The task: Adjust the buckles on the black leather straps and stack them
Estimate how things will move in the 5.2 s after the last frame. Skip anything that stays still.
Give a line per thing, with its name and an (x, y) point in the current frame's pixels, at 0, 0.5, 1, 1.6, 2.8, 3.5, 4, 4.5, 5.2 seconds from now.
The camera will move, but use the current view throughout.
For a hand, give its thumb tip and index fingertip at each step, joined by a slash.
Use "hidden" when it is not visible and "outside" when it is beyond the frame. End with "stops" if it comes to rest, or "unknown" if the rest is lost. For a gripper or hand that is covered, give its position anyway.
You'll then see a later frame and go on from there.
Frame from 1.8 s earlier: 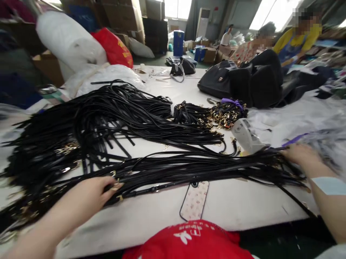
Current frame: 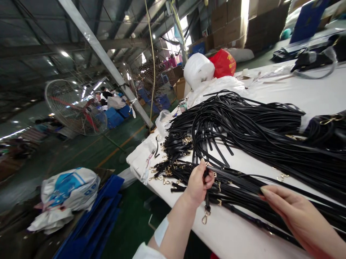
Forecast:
short black strap with gold buckle and clasp: (207, 193) (254, 202) (276, 206) (270, 201) (279, 216) (267, 210) (275, 212) (263, 206) (256, 220)
long black leather strap: (258, 191) (268, 207) outside outside (330, 220) (321, 233) (302, 226) (320, 229) (304, 239)
left hand: (203, 159)/(210, 174) (269, 203)/(263, 209) (285, 212)/(284, 216) (282, 205)/(279, 210) (301, 229)/(294, 221) (300, 233)/(292, 217) (286, 209)/(287, 235) (257, 191)/(266, 208) (250, 232)/(248, 223)
right hand: (262, 194)/(257, 193) (266, 210)/(255, 184) (345, 212)/(311, 212) (318, 213)/(308, 206) outside/(325, 224) (317, 225)/(318, 237) (283, 220)/(288, 215) (293, 224)/(299, 221) (299, 237)/outside

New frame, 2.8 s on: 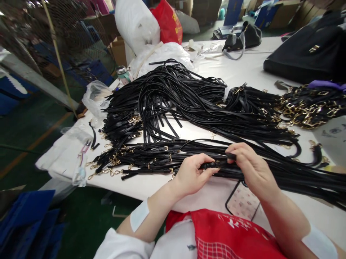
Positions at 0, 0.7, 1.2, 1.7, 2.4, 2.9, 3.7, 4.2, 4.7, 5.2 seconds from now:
short black strap with gold buckle and clasp: (208, 165) (201, 165) (205, 164) (197, 164) (195, 175) (194, 177) (200, 178) (198, 179) (174, 166) hidden
long black leather strap: (231, 157) (227, 167) (219, 167) (227, 165) (220, 174) (217, 178) (214, 180) (212, 180) (217, 169) hidden
left hand: (218, 169)/(215, 166) (218, 172)/(214, 163) (211, 160)/(211, 176) (193, 153)/(201, 163) (190, 185)/(190, 179) (196, 186)/(197, 177) (213, 187)/(210, 177) (211, 190)/(208, 180) (169, 170)/(169, 164) (184, 154)/(184, 143)
right hand: (240, 157)/(229, 161) (225, 163)/(226, 169) (209, 168)/(212, 163) (214, 168)/(217, 165) (217, 174)/(226, 183) (214, 180)/(217, 189) (209, 180)/(216, 191) (206, 181)/(213, 192) (209, 173)/(211, 171) (230, 141)/(228, 144)

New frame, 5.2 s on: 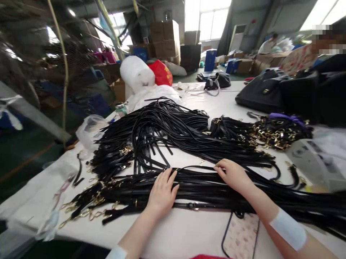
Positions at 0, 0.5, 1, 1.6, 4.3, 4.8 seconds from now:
long black leather strap: hidden (241, 163) (231, 166) (225, 161) hidden (201, 194)
left hand: (174, 185)/(174, 173) (177, 186)/(177, 175) (196, 187)/(197, 177) (200, 189)/(202, 174) (139, 168)/(140, 169) (141, 165)/(140, 162)
right hand: (217, 168)/(216, 170) (232, 164)/(231, 166) (229, 167)/(229, 167) (226, 168)/(222, 167) unknown

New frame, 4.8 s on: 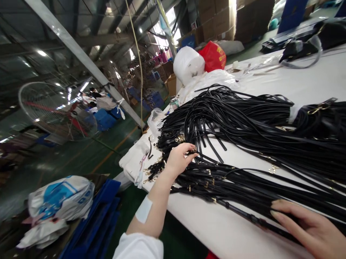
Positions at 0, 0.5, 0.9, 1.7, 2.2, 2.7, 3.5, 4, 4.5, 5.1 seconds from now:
short black strap with gold buckle and clasp: (191, 153) (240, 182) (244, 190) (241, 192) (255, 200) (252, 205) (252, 207) (265, 214) stops
long black leather strap: (276, 211) (283, 208) (280, 205) (293, 212) outside outside outside outside (337, 236) (330, 237)
left hand: (197, 154)/(195, 151) (240, 185)/(250, 183) (245, 187)/(253, 196) (295, 218)/(278, 222) (295, 218)/(292, 222) (305, 218)/(300, 225) (303, 219)/(303, 227) (313, 235)/(308, 225) (314, 236)/(309, 225) (320, 241)/(312, 226)
right hand: (276, 215)/(272, 209) (281, 203)/(275, 211) (278, 201)/(274, 212) (294, 206)/(279, 204) outside outside/(342, 221) (340, 241)/(327, 230) outside/(342, 235) (329, 221)/(331, 239) (325, 226)/(323, 237)

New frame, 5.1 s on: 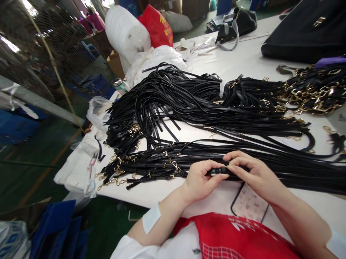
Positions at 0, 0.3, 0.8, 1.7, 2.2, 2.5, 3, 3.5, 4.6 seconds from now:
short black strap with gold buckle and clasp: (201, 173) (203, 174) (205, 173) (198, 167) (192, 181) (190, 177) (193, 178) (206, 180) (208, 183)
long black leather strap: (232, 171) (232, 172) (231, 171) (235, 171) (221, 180) (218, 177) (219, 181) (224, 183) (224, 183)
left hand: (228, 176)/(225, 169) (231, 178)/(228, 169) (229, 175)/(225, 168) (188, 155)/(199, 158) (195, 183)/(196, 186) (189, 181)/(190, 178) (203, 186)/(202, 180) (218, 188)/(211, 183) (223, 193)/(210, 187)
right hand: (230, 166)/(230, 173) (228, 167)/(228, 174) (228, 168)/(229, 174) (222, 173)/(228, 170) (220, 180)/(212, 177) (215, 176)/(223, 184) (215, 180)/(220, 192) (214, 182)/(223, 195) (219, 186)/(233, 198)

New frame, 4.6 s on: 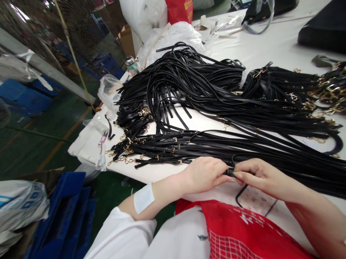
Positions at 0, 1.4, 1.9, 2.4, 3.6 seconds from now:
short black strap with gold buckle and clasp: (219, 171) (219, 172) (225, 173) (216, 168) (205, 149)
long black leather strap: (237, 173) (236, 175) (235, 173) (234, 169) (239, 152)
left hand: (235, 182)/(220, 176) (236, 185)/(222, 178) (234, 183)/(220, 180) (229, 178)/(215, 174) (194, 148)/(190, 152)

